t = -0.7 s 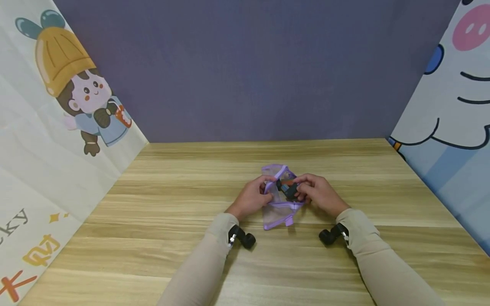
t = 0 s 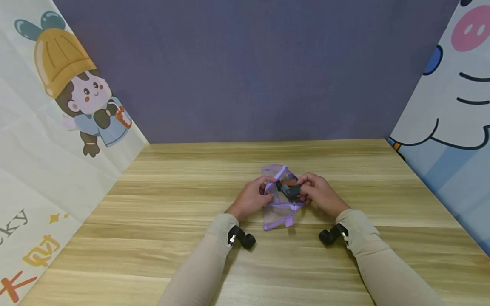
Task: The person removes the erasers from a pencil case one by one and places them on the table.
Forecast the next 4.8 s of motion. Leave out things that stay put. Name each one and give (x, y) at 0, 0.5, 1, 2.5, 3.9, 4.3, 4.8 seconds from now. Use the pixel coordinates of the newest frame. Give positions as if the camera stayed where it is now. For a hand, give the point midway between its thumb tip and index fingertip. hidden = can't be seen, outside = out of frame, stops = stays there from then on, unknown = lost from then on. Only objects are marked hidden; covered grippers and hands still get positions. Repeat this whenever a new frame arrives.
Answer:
black eraser: (294, 191) (295, 189) (296, 185) (302, 181) (307, 176) (311, 174) (315, 173)
right hand: (302, 189) (303, 189) (306, 186) (311, 179) (317, 176) (321, 174) (325, 173)

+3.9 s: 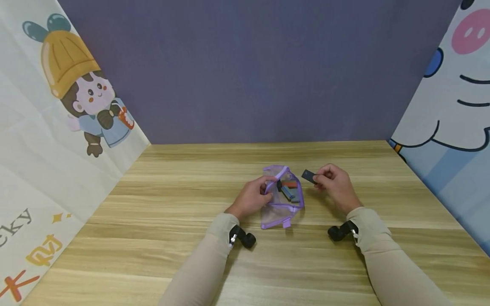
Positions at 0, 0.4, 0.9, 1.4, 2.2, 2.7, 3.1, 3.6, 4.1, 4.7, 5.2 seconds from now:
black eraser: (309, 177) (313, 174) (317, 173) (322, 171) (332, 170) (337, 169) (340, 169) (345, 169) (346, 172) (347, 176) (347, 178)
right hand: (319, 177) (323, 175) (327, 174) (332, 171) (342, 170) (348, 169) (351, 167) (356, 167) (358, 170) (356, 174) (355, 175)

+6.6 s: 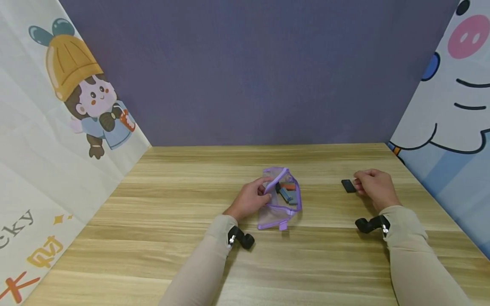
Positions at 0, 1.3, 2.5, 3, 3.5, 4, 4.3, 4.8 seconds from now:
right hand: (359, 175) (328, 182) (306, 184) (296, 183) (290, 183) (289, 187) (287, 190) (287, 193)

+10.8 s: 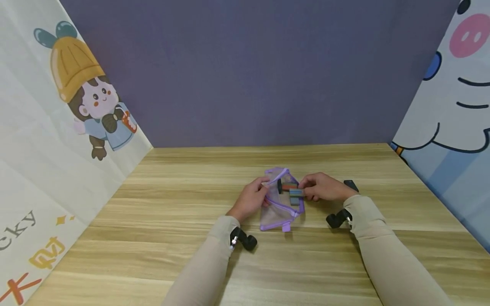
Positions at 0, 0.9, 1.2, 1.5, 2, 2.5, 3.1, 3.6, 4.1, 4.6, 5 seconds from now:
blue-gray eraser: (296, 193) (296, 193) (296, 193) (296, 193) (296, 193) (296, 192) (296, 192) (297, 190) (298, 189) (300, 187) (306, 187)
right hand: (305, 192) (304, 193) (305, 193) (305, 193) (305, 192) (304, 191) (305, 189) (305, 185) (307, 184) (309, 183) (315, 183)

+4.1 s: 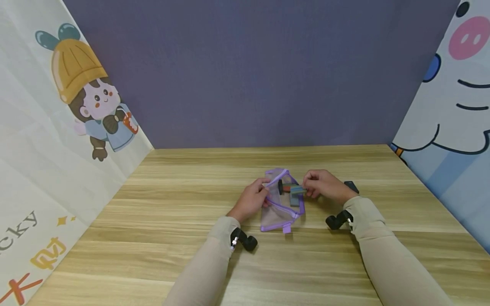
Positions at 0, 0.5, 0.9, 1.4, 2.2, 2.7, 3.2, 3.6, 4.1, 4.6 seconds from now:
purple mesh pencil case: (283, 201) (283, 202) (282, 201) (282, 201) (282, 201) (282, 201) (289, 189) (287, 193) (287, 193) (291, 180)
blue-gray eraser: (298, 190) (300, 188) (306, 188) (309, 187) (317, 183) (320, 180) (325, 164) (328, 167) (329, 166) (330, 155)
left hand: (272, 185) (273, 185) (272, 185) (272, 185) (273, 185) (273, 185) (279, 175) (278, 178) (278, 178) (281, 167)
right hand: (307, 186) (309, 185) (315, 184) (320, 184) (328, 180) (331, 176) (335, 160) (339, 163) (340, 163) (338, 151)

